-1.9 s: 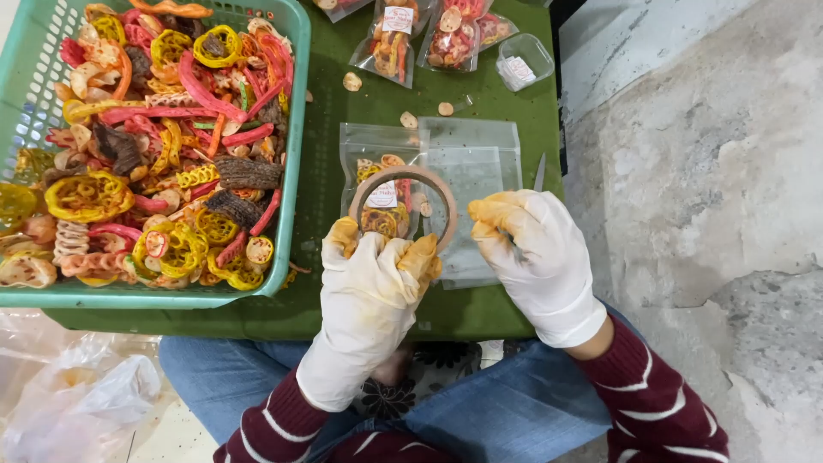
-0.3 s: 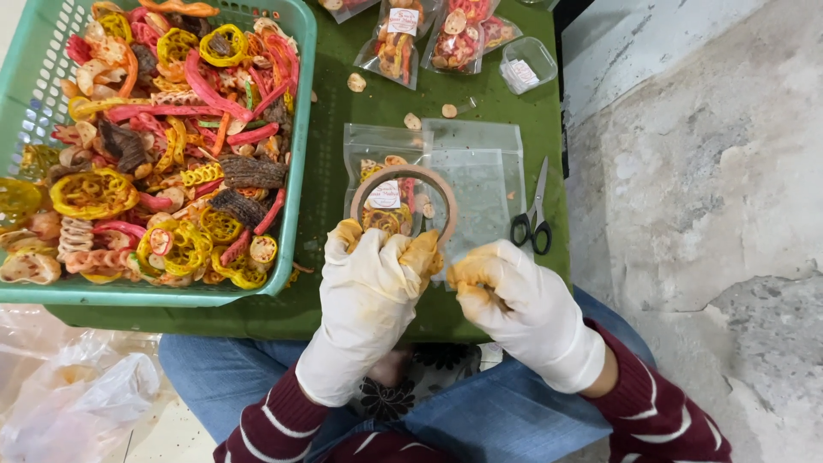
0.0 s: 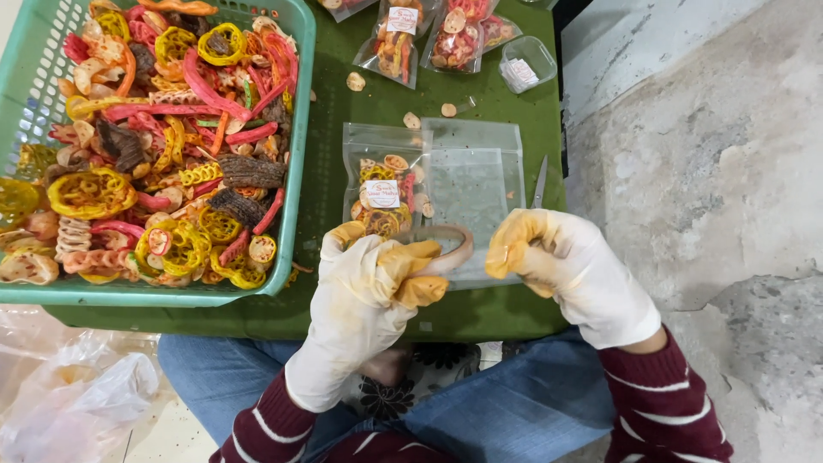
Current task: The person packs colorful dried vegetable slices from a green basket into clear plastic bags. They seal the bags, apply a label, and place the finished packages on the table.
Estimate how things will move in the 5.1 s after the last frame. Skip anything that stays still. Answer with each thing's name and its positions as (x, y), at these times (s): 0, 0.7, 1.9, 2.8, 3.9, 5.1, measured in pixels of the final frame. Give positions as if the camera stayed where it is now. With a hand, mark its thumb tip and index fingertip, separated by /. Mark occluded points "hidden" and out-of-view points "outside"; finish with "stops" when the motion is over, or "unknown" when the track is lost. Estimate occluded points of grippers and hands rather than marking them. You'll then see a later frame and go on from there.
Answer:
roll of clear tape: (428, 250) (411, 266) (463, 280) (489, 313) (479, 307) (491, 277)
black-handled scissors: (539, 190) (539, 190) (539, 190) (547, 200) (595, 240) (542, 206)
left hand: (437, 283)/(435, 253) (406, 288)/(425, 260) (481, 299)/(471, 243) (531, 264)/(531, 263) (530, 249)/(528, 251) (520, 213)/(520, 204)
right hand: (494, 252)/(500, 266) (526, 242)/(523, 258) (545, 261)/(548, 276) (522, 221)/(553, 208) (599, 266)/(581, 212) (541, 229)/(541, 199)

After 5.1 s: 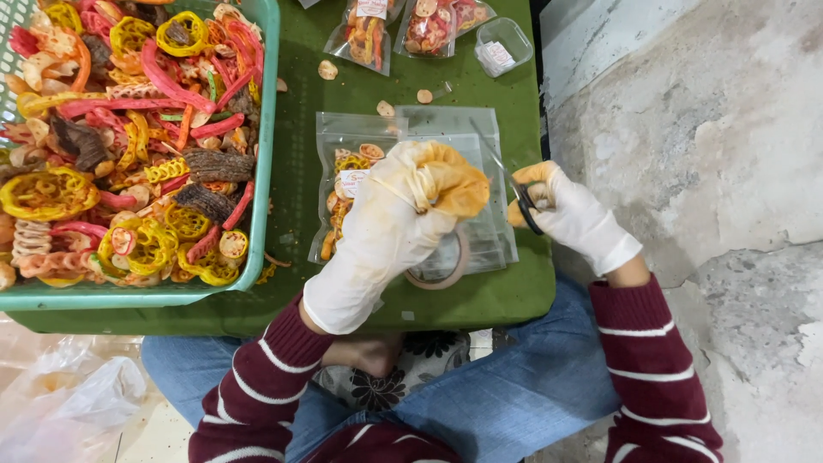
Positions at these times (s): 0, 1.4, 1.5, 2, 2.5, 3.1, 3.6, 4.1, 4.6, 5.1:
roll of clear tape: (437, 258) (371, 274) stops
black-handled scissors: (514, 189) (453, 193) (444, 193) stops
left hand: (482, 195)/(484, 186) (342, 167)/(338, 171) (336, 170)/(331, 179) (326, 180)/(320, 194) (328, 183)/(322, 197) (325, 194)/(319, 195) (325, 197)/(323, 190) (303, 179)/(274, 150) (334, 185)/(291, 137) (355, 179)/(307, 130)
right hand: (518, 213)/(516, 183) (395, 171)/(394, 172) (393, 173)/(392, 175) (380, 186)/(387, 190) (395, 185)/(404, 155) (409, 210)/(381, 158) (380, 212)/(368, 175) (389, 201)/(334, 186) (378, 211)/(354, 188) (359, 222)/(365, 210)

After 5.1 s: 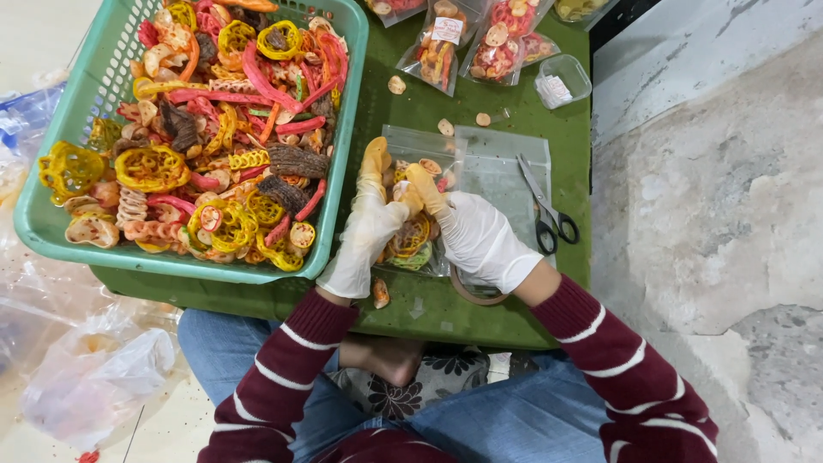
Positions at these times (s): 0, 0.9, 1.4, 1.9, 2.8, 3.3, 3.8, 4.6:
filled labeled snack bag: (415, 202) (414, 202) (415, 202) (418, 204) (431, 204) (507, 7) outside (479, 12)
left hand: (415, 187)/(377, 137) (400, 181)/(378, 146) (399, 183)/(384, 150) (397, 182)/(385, 150) (382, 169)/(377, 148) (379, 163)/(381, 148) (386, 162)/(389, 149) (391, 163)/(391, 151)
right hand: (419, 227)/(424, 216) (451, 224)/(451, 165) (455, 230)/(448, 176) (468, 200)/(514, 147) (447, 232)/(461, 177) (523, 51)/outside (506, 16)/(530, 0) (530, 190)/(541, 163)

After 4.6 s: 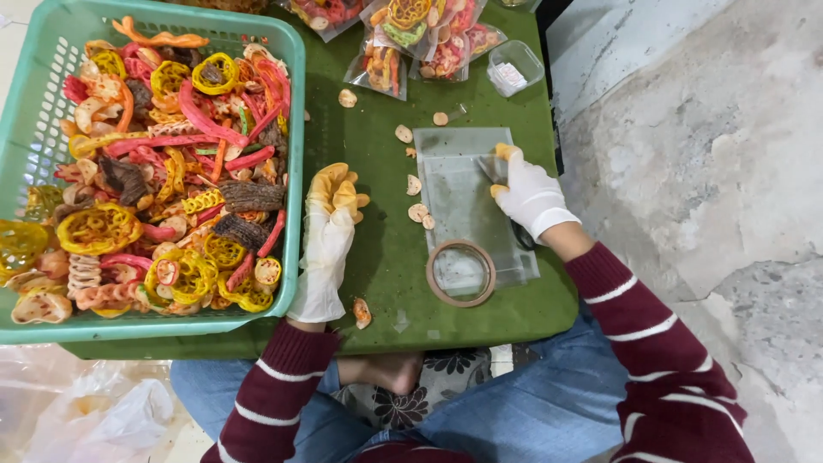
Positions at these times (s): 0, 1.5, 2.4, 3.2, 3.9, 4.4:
black-handled scissors: (511, 206) (531, 224) stops
empty clear zip bag: (471, 206) (529, 64) (393, 151) (395, 151) (379, 162) (383, 157)
left hand: (347, 184)/(347, 171) (363, 198)/(366, 174) (391, 207)/(401, 188) (392, 210)/(401, 201) (394, 222)/(405, 221) (390, 221)/(396, 227)
right hand: (497, 186)/(504, 156) (594, 69)/(593, 91) (391, 220)/(394, 197) (393, 220)/(392, 192) (412, 213)/(413, 214) (406, 222)/(416, 199)

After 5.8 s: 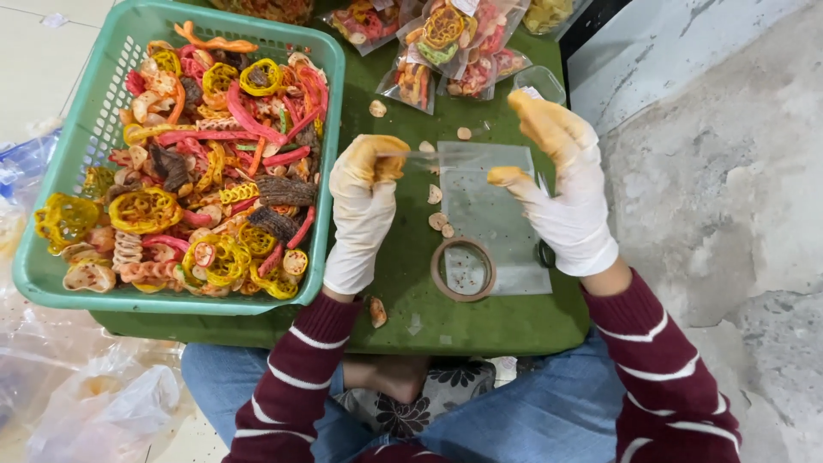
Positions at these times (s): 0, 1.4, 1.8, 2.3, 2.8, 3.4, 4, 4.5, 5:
empty clear zip bag: (424, 157) (375, 162) (412, 134) (462, 122) (437, 147) (450, 157) (467, 151) (460, 141) (451, 141)
left hand: (390, 157)/(403, 154) (422, 178)/(423, 182) (450, 197)/(442, 167) (434, 185)/(436, 179) (435, 187)/(436, 192) (437, 188)/(436, 198) (452, 209)/(449, 212) (434, 206)/(428, 203) (416, 189)/(407, 203)
right hand: (490, 172)/(521, 113) (452, 197)/(453, 189) (451, 184)/(451, 183) (429, 202)/(436, 166) (423, 210)/(436, 171) (427, 210)/(447, 166) (452, 200)/(451, 186) (447, 202)/(454, 192) (466, 185)/(477, 187)

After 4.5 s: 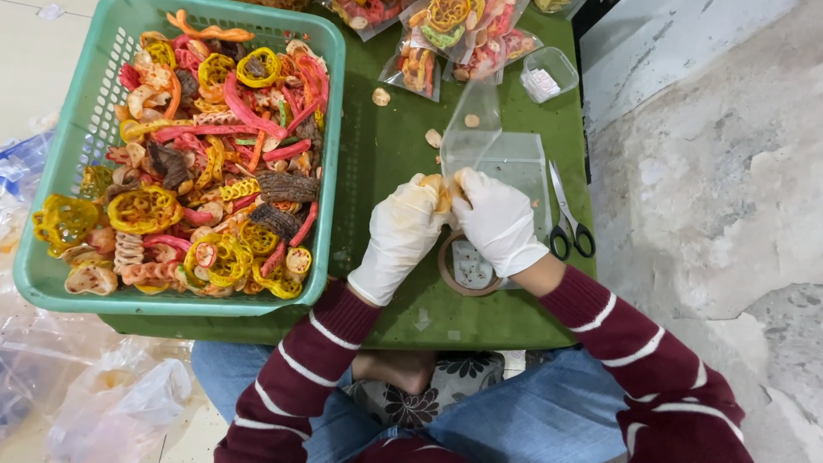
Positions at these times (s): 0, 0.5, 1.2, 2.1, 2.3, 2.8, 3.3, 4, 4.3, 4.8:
empty clear zip bag: (468, 131) (458, 131) (438, 121) (419, 120) (430, 113) (416, 129) (415, 129) (441, 127) (409, 151) (391, 170)
left hand: (441, 200)/(435, 196) (422, 183)/(412, 198) (436, 196)/(430, 208) (460, 216)/(451, 208) (454, 216)/(446, 210) (422, 152)/(425, 128) (453, 199)/(430, 122) (453, 193)/(439, 128) (373, 167)/(399, 119) (330, 162)/(382, 112)
right hand: (455, 195)/(461, 184) (474, 177)/(486, 180) (457, 192)/(462, 183) (447, 181)/(430, 149) (459, 170)/(445, 142) (441, 207)/(447, 163) (465, 197)/(475, 177) (464, 176)/(444, 142) (440, 214)/(425, 175) (424, 229)/(422, 162)

